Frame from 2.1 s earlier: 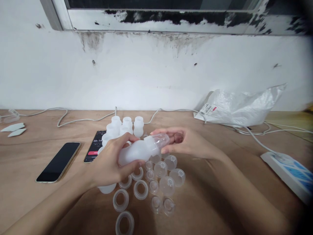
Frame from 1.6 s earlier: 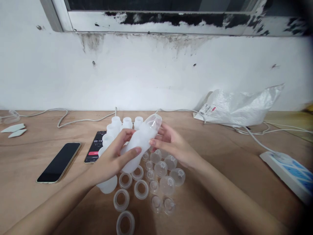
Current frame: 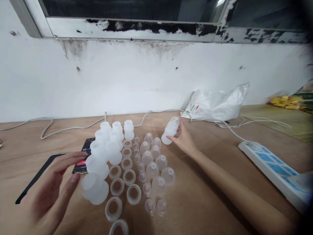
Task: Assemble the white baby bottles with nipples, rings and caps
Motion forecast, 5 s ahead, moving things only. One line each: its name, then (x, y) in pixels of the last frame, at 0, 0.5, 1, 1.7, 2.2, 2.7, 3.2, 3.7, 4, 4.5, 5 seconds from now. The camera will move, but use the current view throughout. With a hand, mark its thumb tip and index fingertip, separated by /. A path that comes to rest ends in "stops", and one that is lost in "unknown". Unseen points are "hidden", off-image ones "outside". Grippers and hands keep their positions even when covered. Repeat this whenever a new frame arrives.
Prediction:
translucent screw ring: (119, 230) (119, 230) (119, 230) (119, 230) (119, 230) (119, 230) (119, 230) (119, 230) (119, 230) (123, 229) (129, 228)
left hand: (76, 171)/(81, 160) (76, 183)/(74, 172) (86, 187)/(89, 179) (87, 187)/(88, 179) (88, 188)/(88, 180) (93, 187)/(87, 174) (96, 194)/(91, 182) (99, 200)/(92, 185) outside outside outside/(137, 224)
right hand: (167, 136)/(177, 118) (164, 135)/(170, 122) (165, 139)/(169, 130) (167, 139)/(172, 131) (166, 140)/(169, 134) (166, 139)/(171, 133) (181, 156)/(178, 147) (169, 220)/(163, 216) (171, 225)/(162, 221) outside (170, 216)/(160, 204)

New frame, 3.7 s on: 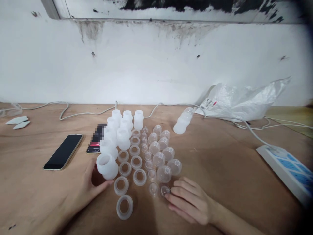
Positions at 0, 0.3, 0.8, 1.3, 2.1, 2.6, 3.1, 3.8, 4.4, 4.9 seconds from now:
translucent screw ring: (125, 206) (125, 206) (130, 204) (135, 202) (143, 143) (144, 145) (145, 144) (146, 145) (145, 147) (144, 150)
clear silicone nipple: (165, 191) (165, 191) (165, 191) (166, 191) (156, 147) (152, 144) (150, 145) (147, 146) (148, 148) (149, 149)
left hand: (110, 177)/(104, 164) (107, 217)/(113, 206) (121, 223)/(137, 209) (130, 209)/(143, 200) (143, 143)/(146, 132) (145, 142)/(148, 135) (151, 149)/(148, 134) (153, 146)/(153, 135) (149, 142)/(146, 141) (151, 150)/(150, 144)
right hand: (172, 203)/(166, 198) (174, 207)/(166, 202) (165, 233)/(149, 221) (173, 199)/(165, 189) (157, 140)/(152, 135) (157, 148)/(146, 143) (154, 152)/(147, 146) (152, 147)/(147, 135) (153, 148)/(146, 142) (152, 150)/(148, 145)

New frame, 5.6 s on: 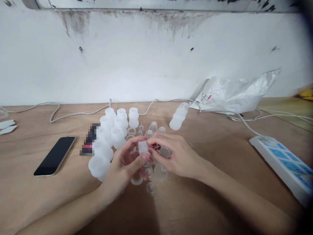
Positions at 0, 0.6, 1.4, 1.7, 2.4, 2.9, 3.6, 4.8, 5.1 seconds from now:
clear silicone nipple: (150, 148) (149, 149) (148, 149) (147, 146) (145, 149) (146, 149) (142, 146) (141, 143) (140, 140)
left hand: (150, 153)/(148, 140) (146, 149)/(149, 140) (145, 146)/(150, 140) (141, 143)/(149, 140) (145, 145)/(149, 144) (144, 144)/(151, 146) (151, 161)/(144, 141) (142, 154)/(139, 149) (131, 153)/(137, 149)
right hand: (152, 149)/(150, 154) (153, 149)/(156, 157) (154, 149)/(158, 152) (151, 151)/(147, 141) (148, 151)/(151, 158) (148, 152)/(149, 151) (147, 149)/(144, 143) (147, 152)/(139, 146) (142, 169)/(138, 137)

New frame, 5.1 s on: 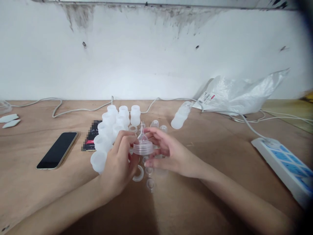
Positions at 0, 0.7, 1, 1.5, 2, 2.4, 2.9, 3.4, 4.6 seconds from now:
translucent screw ring: (143, 148) (145, 146) (142, 148) (143, 146) (152, 140) (151, 143) (151, 146) stops
clear silicone nipple: (142, 137) (147, 141) (143, 143) (149, 143) (160, 137) (159, 139) (159, 142) (158, 141) (159, 145)
white baby bottle body: (99, 162) (99, 162) (99, 162) (102, 164) (133, 155) (133, 151) (133, 151) (132, 151) (136, 152)
left hand: (133, 149)/(139, 145) (137, 153)/(139, 143) (104, 162)/(91, 153) (106, 168)/(99, 159) (133, 165)/(132, 148) (135, 158)/(138, 141) (139, 158)/(140, 146) (140, 153)/(140, 147) (139, 158)/(142, 142)
right hand: (144, 165)/(140, 134) (146, 157)/(143, 139) (144, 156)/(137, 135) (145, 155)/(141, 140) (156, 149)/(148, 130) (156, 152)/(146, 136) (156, 155)/(147, 138) (155, 154)/(146, 138) (150, 138)/(152, 150)

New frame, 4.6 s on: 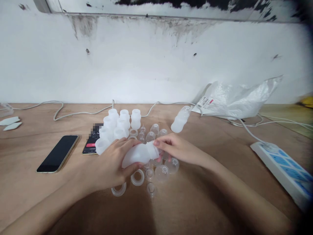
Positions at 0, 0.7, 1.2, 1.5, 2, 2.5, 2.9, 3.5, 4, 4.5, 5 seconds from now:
translucent screw ring: (153, 151) (152, 150) (151, 148) (150, 150) (149, 149) (150, 151) (149, 150) (151, 151) (151, 147) (145, 142) (144, 141)
clear silicone nipple: (160, 149) (159, 147) (159, 144) (158, 148) (157, 146) (158, 149) (156, 146) (159, 149) (159, 145) (150, 136) (148, 135)
left hand: (140, 162)/(143, 146) (139, 163)/(141, 146) (140, 159)/(142, 144) (139, 161)/(141, 146) (139, 160)/(141, 145) (139, 161)/(141, 146) (141, 162)/(139, 147) (141, 163)/(142, 149) (141, 160)/(141, 145) (141, 156)/(135, 144) (140, 155)/(134, 143)
right hand: (151, 142)/(153, 154) (152, 154)/(149, 147) (154, 154)/(146, 138) (153, 159)/(145, 143) (151, 153)/(147, 145) (152, 160)/(148, 144) (147, 153)/(149, 148) (152, 163)/(145, 144) (150, 159)/(146, 139) (166, 170)/(166, 164) (169, 174)/(162, 173)

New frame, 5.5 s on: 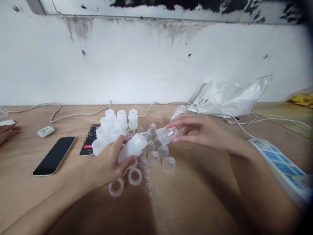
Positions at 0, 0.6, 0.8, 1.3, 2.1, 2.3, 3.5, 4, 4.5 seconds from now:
translucent screw ring: (140, 141) (144, 145) (144, 146) (144, 145) (144, 147) (144, 148) (144, 149) (148, 149) (152, 138)
clear silicone nipple: (146, 136) (151, 142) (151, 142) (152, 141) (151, 144) (151, 144) (153, 146) (156, 145) (159, 130)
white baby bottle body: (129, 150) (130, 153) (130, 153) (128, 153) (129, 154) (128, 154) (130, 157) (134, 157) (139, 152)
clear dome cap: (167, 135) (155, 140) (154, 140) (154, 140) (153, 143) (152, 143) (153, 144) (157, 144) (160, 128)
left hand: (135, 154)/(131, 145) (136, 158)/(136, 147) (136, 158)/(136, 146) (138, 156)/(140, 143) (138, 159)/(139, 146) (136, 160)/(139, 147) (139, 161)/(137, 148) (143, 163)/(140, 148) (143, 161)/(139, 146)
right hand: (174, 139)/(166, 129) (161, 146)/(153, 135) (159, 147)/(151, 136) (159, 147)/(148, 133) (156, 149)/(146, 135) (155, 151)/(145, 136) (154, 155)/(145, 140) (157, 156)/(148, 140) (158, 148)/(152, 121)

